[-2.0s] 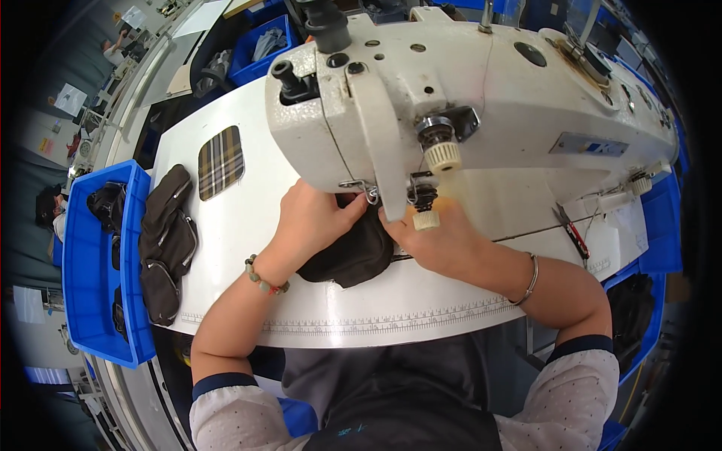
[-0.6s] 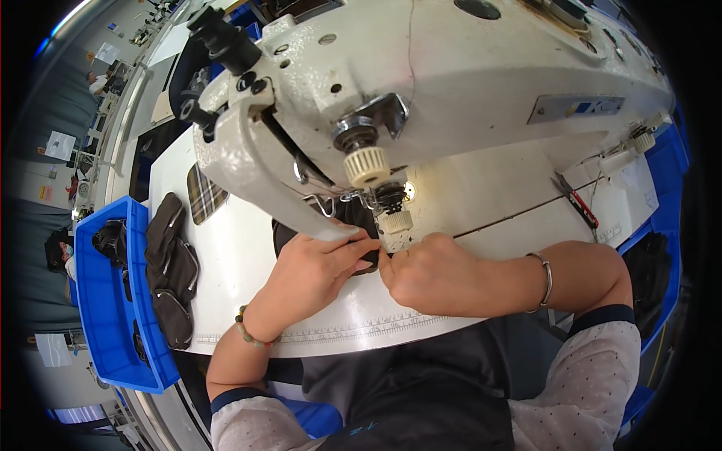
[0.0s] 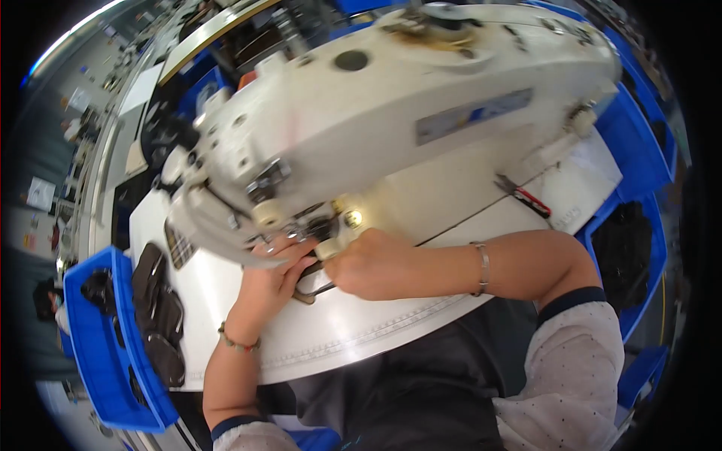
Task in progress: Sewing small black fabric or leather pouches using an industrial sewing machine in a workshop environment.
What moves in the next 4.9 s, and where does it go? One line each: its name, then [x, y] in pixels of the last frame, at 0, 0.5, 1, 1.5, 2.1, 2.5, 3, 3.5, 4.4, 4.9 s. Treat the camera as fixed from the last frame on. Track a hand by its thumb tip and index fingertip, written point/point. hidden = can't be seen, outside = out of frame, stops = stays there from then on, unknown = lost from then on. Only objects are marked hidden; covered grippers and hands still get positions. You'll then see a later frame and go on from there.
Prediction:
black zippered fabric pouch: [305, 265] [286, 258] [278, 241] [288, 233] [293, 217] [293, 223] [286, 223] [288, 224] stops
left hand: [303, 260]/[313, 245] [282, 259]/[281, 235] [276, 240]/[275, 217] [291, 232]/[288, 216] [286, 219]/[282, 211] [283, 226]/[284, 206] [278, 215]/[277, 205] [283, 226]/[279, 217] [286, 230]/[284, 217] [280, 231]/[280, 218]
right hand: [345, 276]/[349, 268] [299, 246]/[307, 239] [289, 239]/[302, 232] [306, 226]/[313, 220] [310, 219]/[318, 214] [306, 216]/[313, 209] [299, 218]/[308, 214] [298, 217]/[307, 214] [304, 223]/[314, 220] [304, 222]/[312, 218]

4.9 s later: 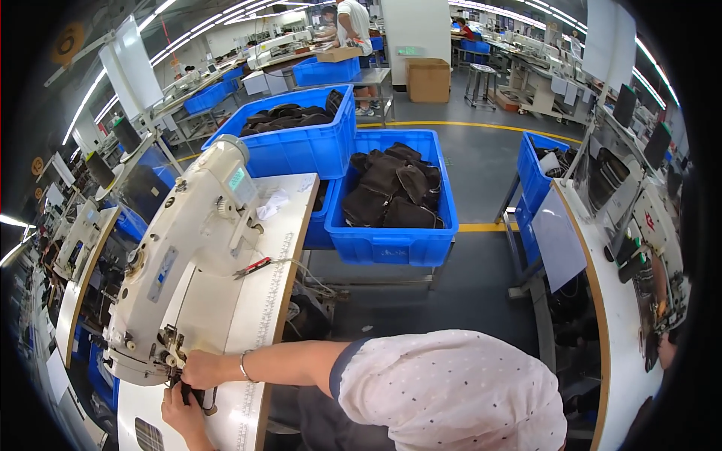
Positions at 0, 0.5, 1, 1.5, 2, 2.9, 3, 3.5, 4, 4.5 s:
black zippered fabric pouch: [190, 392] [187, 398] [191, 397] [198, 404] stops
left hand: [186, 396]/[178, 388] [177, 397]/[171, 388] [191, 398]/[180, 390] [193, 396]/[189, 386] [195, 399]/[191, 394] [208, 397]/[201, 389] [209, 397]/[202, 387] [208, 396]/[201, 388] [200, 390]/[195, 387] [203, 393]/[197, 385]
right hand: [193, 383]/[196, 379] [191, 386]/[194, 380] [205, 387]/[207, 381] [207, 392]/[208, 386] [211, 392]/[212, 387] [235, 392]/[216, 394] [233, 392]/[215, 394] [228, 391]/[218, 389] [224, 381]/[221, 380] [222, 374]/[218, 373]

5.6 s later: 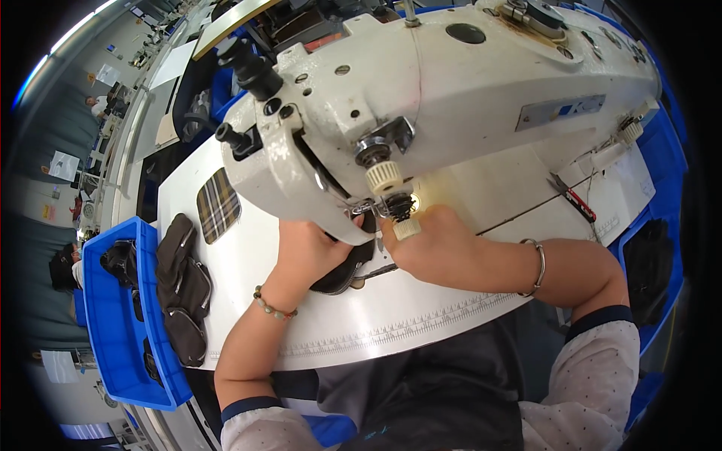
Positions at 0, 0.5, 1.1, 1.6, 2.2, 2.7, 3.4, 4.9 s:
black zippered fabric pouch: [344, 259] [337, 269] [356, 273] [357, 269] [353, 249] [351, 243] [346, 235] [348, 232]
left hand: [361, 220]/[347, 215] [350, 219]/[342, 209] [343, 254]/[362, 231] [345, 265]/[373, 235] [354, 275]/[368, 246] [355, 265]/[367, 247] [361, 264]/[380, 242] [354, 264]/[374, 244]
right hand: [404, 245]/[404, 242] [396, 264]/[399, 260] [398, 275]/[403, 273] [401, 273]/[406, 269] [404, 284]/[385, 263] [396, 281]/[390, 266] [406, 286]/[405, 276] [396, 278]/[395, 268]

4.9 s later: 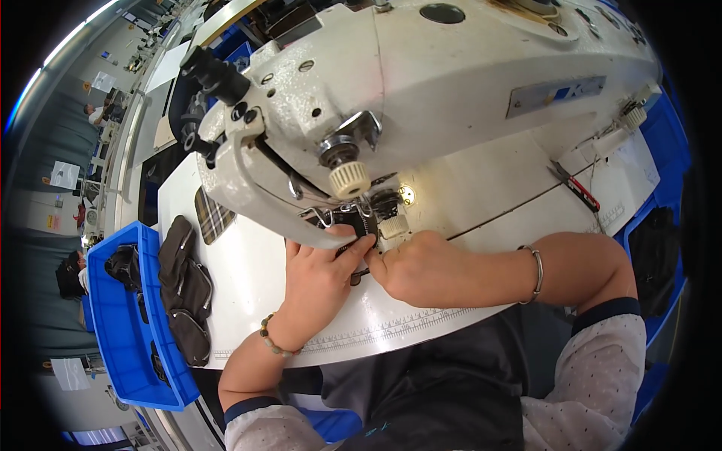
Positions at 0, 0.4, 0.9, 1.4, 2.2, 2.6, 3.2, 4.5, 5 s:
black zippered fabric pouch: [344, 228] [337, 229] [313, 229] [316, 231] [331, 226] [337, 239] [346, 238] [348, 241] [348, 232]
left hand: [352, 260]/[371, 238] [355, 268]/[375, 236] [358, 248]/[367, 222] [354, 253]/[362, 235] [352, 267]/[358, 233] [345, 267]/[351, 240] [353, 263]/[360, 252] [362, 236]/[360, 224] [329, 236]/[337, 223]
right hand: [395, 273]/[393, 263] [399, 275]/[391, 262] [397, 252]/[400, 249] [394, 259]/[396, 256] [397, 254]/[402, 252] [392, 254]/[392, 251] [397, 275]/[381, 255] [398, 257]/[383, 234] [397, 255]/[372, 228]

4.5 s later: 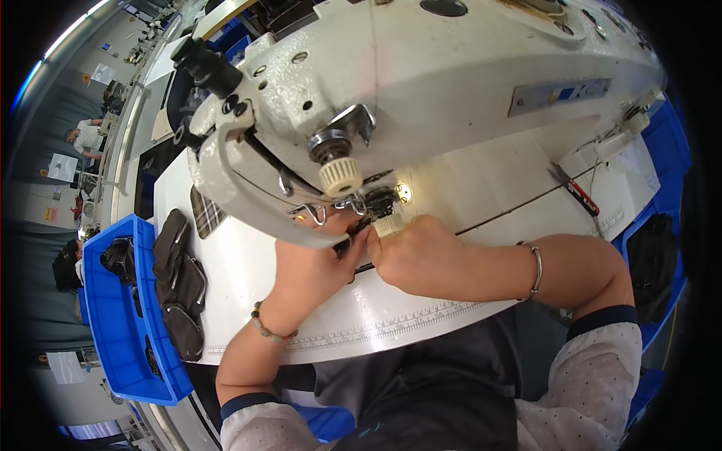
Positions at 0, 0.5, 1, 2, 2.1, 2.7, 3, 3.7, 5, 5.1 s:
black zippered fabric pouch: [342, 239] [341, 230] [311, 254] hidden hidden hidden hidden [336, 244] [348, 247] [347, 248]
left hand: [356, 234]/[354, 222] [322, 233]/[330, 220] [297, 233]/[306, 223] [334, 239]/[314, 228] [332, 236]/[309, 233] [332, 237]/[330, 220] [315, 228]/[310, 216] [345, 255]/[358, 234] [357, 248]/[361, 219] [356, 246]/[358, 220]
right hand: [392, 257]/[377, 232] [391, 254]/[366, 226] [345, 234]/[354, 231] [317, 217]/[324, 210] [316, 217]/[323, 211] [325, 232]/[334, 222] [323, 231]/[334, 221] [365, 275]/[369, 270] [388, 258]/[382, 240] [391, 256]/[388, 243]

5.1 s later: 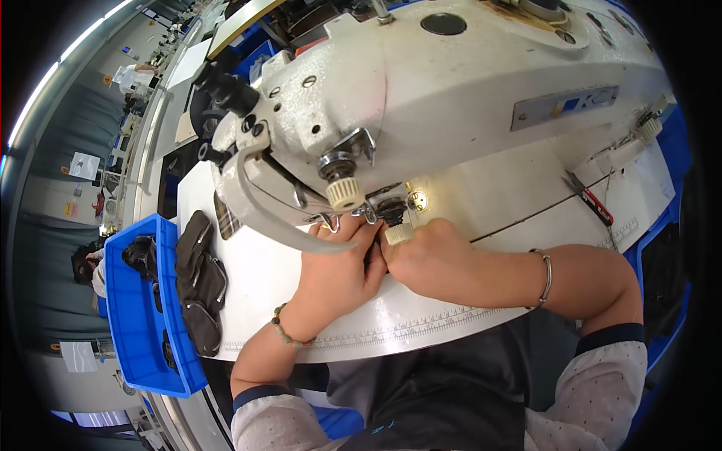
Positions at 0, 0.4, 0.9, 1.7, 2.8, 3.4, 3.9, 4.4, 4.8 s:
black zippered fabric pouch: [365, 253] [362, 267] [374, 266] [353, 266] [359, 262] [339, 241] [348, 288] [675, 278] [650, 244]
left hand: [374, 251]/[377, 225] [369, 253]/[373, 231] [374, 242]/[375, 222] [368, 233]/[357, 218] [362, 232]/[338, 220] [332, 202]/[318, 194] [310, 233]/[315, 216] [246, 223]/[223, 208] [254, 224]/[245, 212]
right hand: [407, 262]/[405, 248] [410, 257]/[409, 247] [413, 247]/[412, 239] [401, 273]/[391, 255] [400, 269]/[408, 268] [367, 248]/[371, 243] [386, 281]/[396, 272] [663, 304]/[672, 297] [631, 267]/[648, 244]

